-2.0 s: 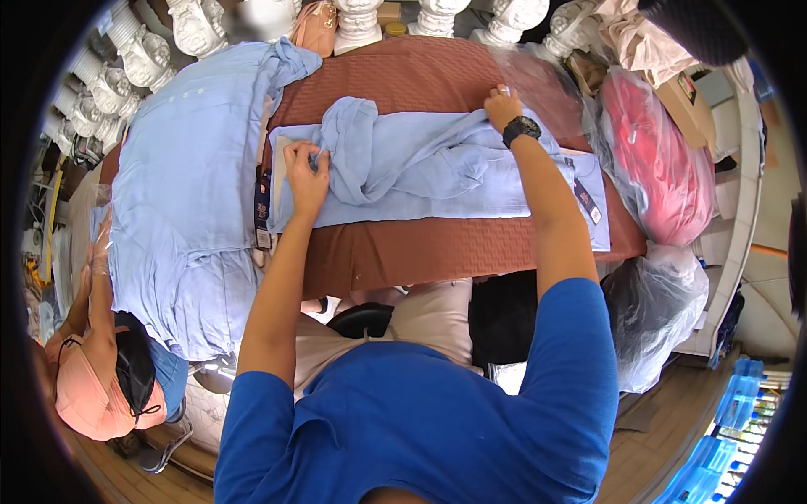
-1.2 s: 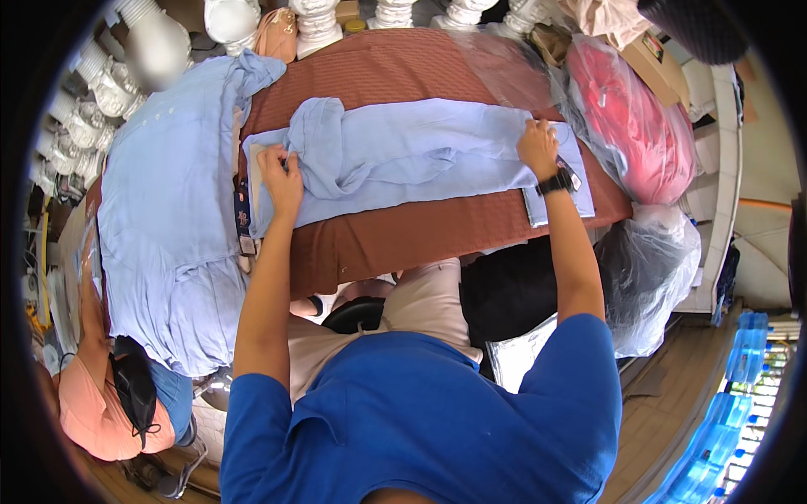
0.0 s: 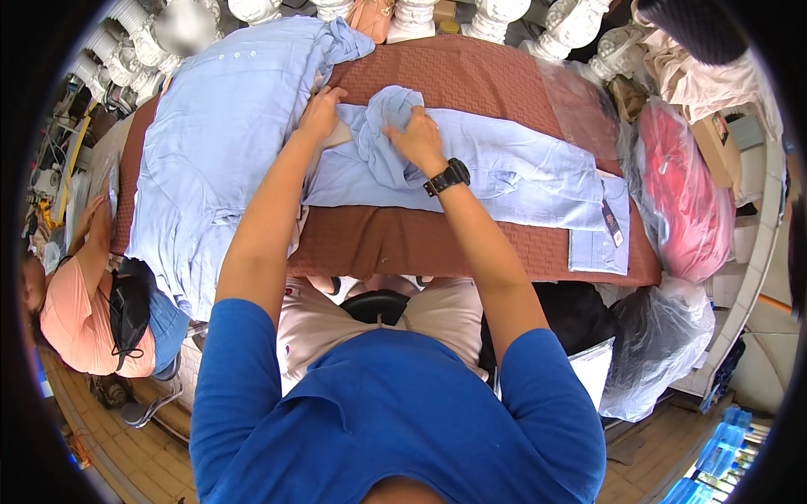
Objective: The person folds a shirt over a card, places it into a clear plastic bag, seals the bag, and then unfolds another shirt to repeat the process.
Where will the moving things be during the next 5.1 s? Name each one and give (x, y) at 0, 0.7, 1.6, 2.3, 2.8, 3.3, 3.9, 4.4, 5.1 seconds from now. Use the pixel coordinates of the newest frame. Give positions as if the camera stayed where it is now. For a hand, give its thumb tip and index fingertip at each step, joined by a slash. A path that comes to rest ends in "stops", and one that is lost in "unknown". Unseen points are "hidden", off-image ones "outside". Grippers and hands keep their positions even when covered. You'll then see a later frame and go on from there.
left hand: (330, 106)/(341, 94) (341, 115)/(344, 110) (355, 110)/(373, 132) (378, 133)/(371, 126) (392, 136)/(390, 118) (426, 154)/(424, 124) (320, 107)/(324, 102) (324, 127)/(311, 128) (324, 118)/(323, 106)
right hand: (391, 123)/(413, 115) (402, 87)/(406, 83) (525, 135)/(526, 130) (521, 120)/(523, 107) (517, 142)/(523, 129) (469, 150)/(484, 128) (413, 156)/(426, 127) stops

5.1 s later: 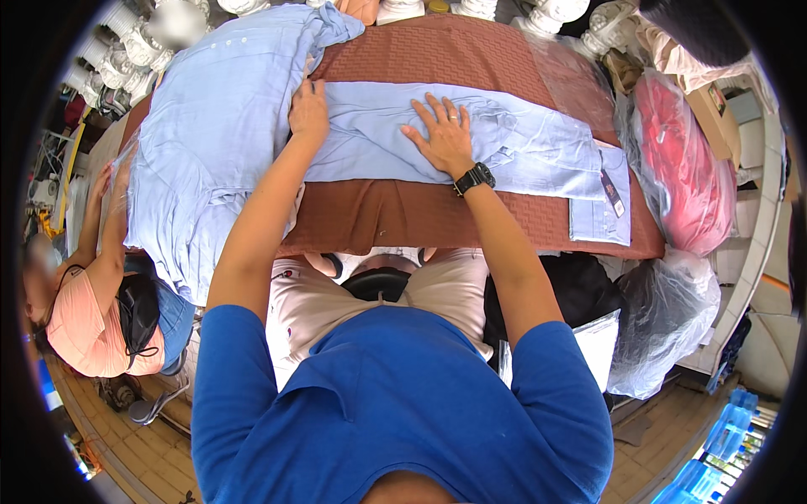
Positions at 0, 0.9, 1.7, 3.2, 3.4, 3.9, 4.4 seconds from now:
left hand: (314, 100)/(312, 88) (353, 139)/(366, 108) (484, 153)/(493, 123) (491, 120)/(479, 107) (495, 143)/(493, 116) (500, 149)/(502, 130) (509, 167)/(506, 162)
right hand: (404, 130)/(416, 100) (435, 126)/(455, 96) (586, 154)/(601, 169) (517, 144)/(522, 135) (529, 140)/(538, 125) (535, 189)/(539, 171) (539, 186)/(549, 175)

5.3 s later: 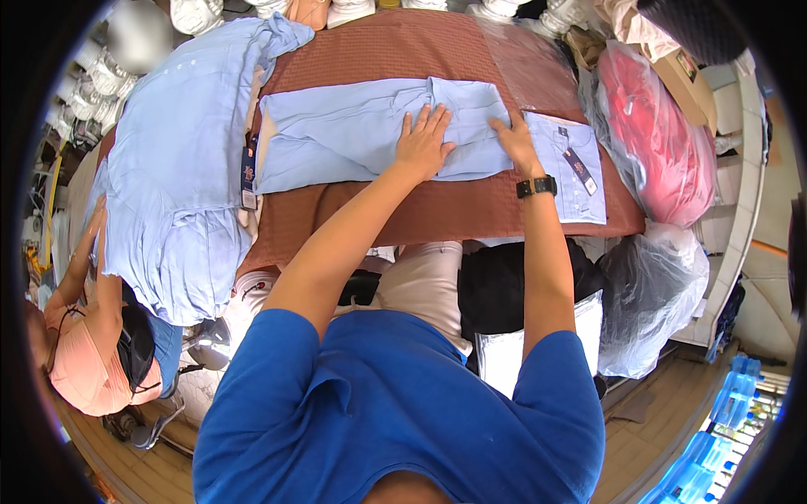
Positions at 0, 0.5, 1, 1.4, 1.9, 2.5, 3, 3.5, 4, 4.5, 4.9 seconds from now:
light blue buttoned shirt: (382, 130) (349, 132) (341, 127) (330, 131) (321, 129) (323, 132) (324, 132) stops
left hand: (456, 143)/(447, 113) (376, 41)/(390, 66) (314, 84)/(329, 91) (290, 109)/(297, 115) (274, 116)/(258, 109) (307, 117)/(301, 98) (278, 99)/(281, 84) (298, 96)/(301, 81) (351, 122)/(359, 105) (343, 128)/(350, 114) (288, 130)/(269, 122)
right hand: (492, 119)/(501, 116) (369, 77)/(383, 61) (393, 91)/(394, 86) (384, 123)/(393, 106) (368, 131)/(382, 106) (371, 119)/(400, 112) (354, 134)/(398, 127) (394, 129)/(404, 130) (394, 108)/(388, 101) (399, 116)/(396, 110) (402, 115)/(402, 115)

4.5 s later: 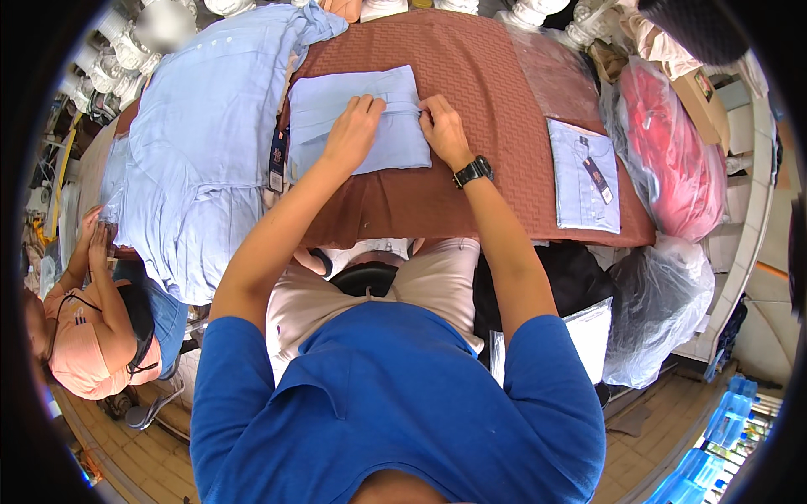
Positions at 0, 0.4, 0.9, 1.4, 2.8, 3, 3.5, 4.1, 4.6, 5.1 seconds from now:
light blue buttoned shirt: (357, 122) (357, 122) (361, 122) (390, 131) (383, 131) (380, 132) (382, 129) stops
light blue shirt in clear plastic bag: (585, 176) (585, 176) (585, 176) (585, 176) (585, 176) (585, 176) (585, 176) (585, 176) (584, 177) (568, 185)
left hand: (372, 119)/(380, 106) (314, 118)/(296, 109) (306, 127)/(289, 120) (358, 78)/(363, 64) (388, 186)/(377, 191) (382, 186)/(373, 190) (378, 185)/(373, 185) (336, 187)/(329, 177) (312, 206)/(304, 196) (319, 208)/(312, 197)
right hand: (427, 112)/(424, 106) (429, 112)/(428, 112) (412, 129)/(418, 133) (362, 215)/(364, 200) (404, 191)/(391, 170) (401, 193)/(389, 171) (400, 182)/(387, 164) (407, 192)/(402, 169) (604, 179)/(622, 192) (606, 187)/(607, 191)

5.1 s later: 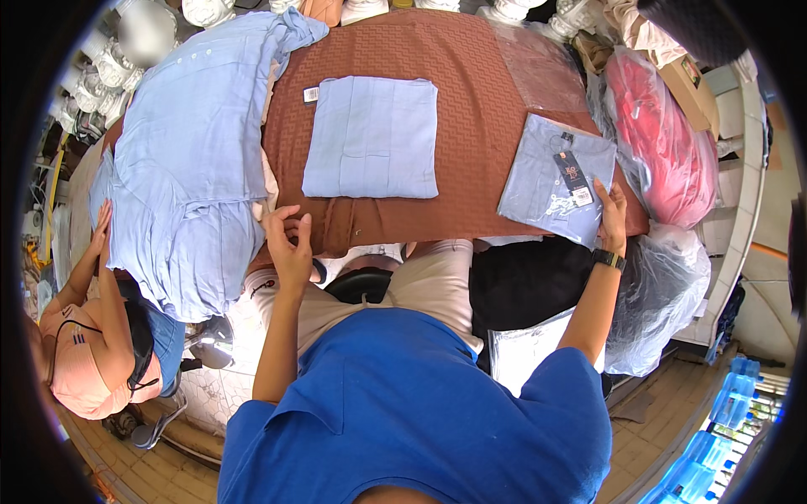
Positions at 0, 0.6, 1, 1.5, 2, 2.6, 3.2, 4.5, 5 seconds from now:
light blue shirt in clear plastic bag: (559, 179) (397, 147) (434, 144) (435, 140) (391, 153) (332, 157) (334, 173) (620, 158) (575, 197)
left hand: (309, 218)/(300, 208) (410, 237)/(406, 204) (429, 237)/(461, 205) (370, 218)/(376, 203) (367, 226)/(375, 207) (316, 216)/(319, 196) (317, 221)/(317, 199) outside unknown
right hand: (598, 180)/(598, 183) (493, 125)/(494, 129) (411, 81)/(394, 78) (413, 69)/(386, 63) (398, 64)/(346, 69) (416, 73)/(371, 95) (392, 117)/(386, 116) (628, 201)/(634, 181) (540, 194)/(566, 165)

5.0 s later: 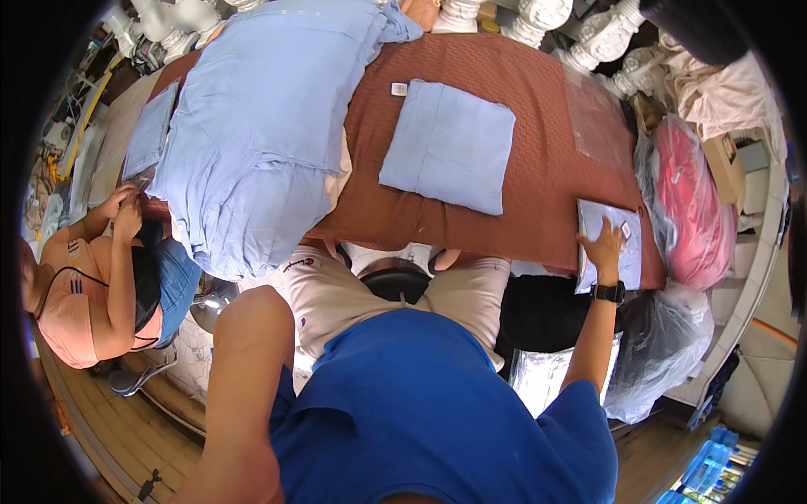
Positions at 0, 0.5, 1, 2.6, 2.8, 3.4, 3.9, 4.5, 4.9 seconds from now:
light blue buttoned shirt: (449, 145) (449, 145) (453, 147) (446, 153) (446, 152) (450, 146) (477, 74) (452, 135) (447, 134)
right hand: (581, 237)/(608, 216) (499, 184)/(507, 178) (498, 186)/(502, 194) (505, 122)/(516, 124) (497, 124)/(508, 126) (506, 109)/(504, 112) (542, 102)/(542, 90) (492, 192)/(490, 179) (476, 143)/(493, 134)

